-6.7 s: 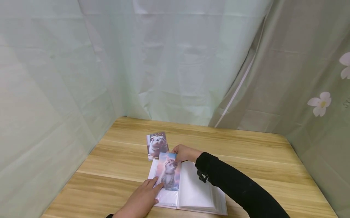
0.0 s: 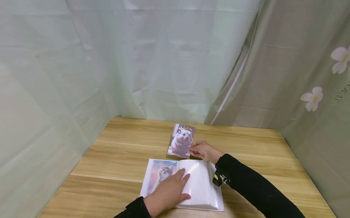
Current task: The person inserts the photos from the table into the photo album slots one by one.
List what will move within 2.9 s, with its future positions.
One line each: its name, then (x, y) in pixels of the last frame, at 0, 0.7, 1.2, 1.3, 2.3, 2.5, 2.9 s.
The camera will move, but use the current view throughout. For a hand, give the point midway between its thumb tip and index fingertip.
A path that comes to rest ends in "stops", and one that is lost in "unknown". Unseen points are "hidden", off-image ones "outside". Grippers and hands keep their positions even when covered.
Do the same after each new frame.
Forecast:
crowned hamster photo: hidden (182, 141) (183, 143) (184, 144) (193, 144) stops

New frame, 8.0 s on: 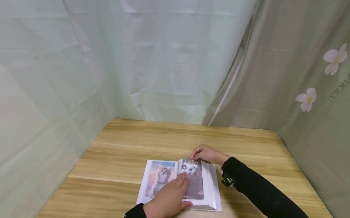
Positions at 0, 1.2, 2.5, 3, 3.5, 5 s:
pastel kitten photo: (161, 180) (161, 180) (161, 180) (161, 180) (161, 180) (173, 177)
white photo album: (179, 185) (179, 185) (179, 185) (179, 185) (179, 185) (191, 182)
left hand: (185, 192) (185, 192) (186, 192) (165, 171) (139, 170) (163, 175)
right hand: (186, 160) (187, 160) (199, 172) stops

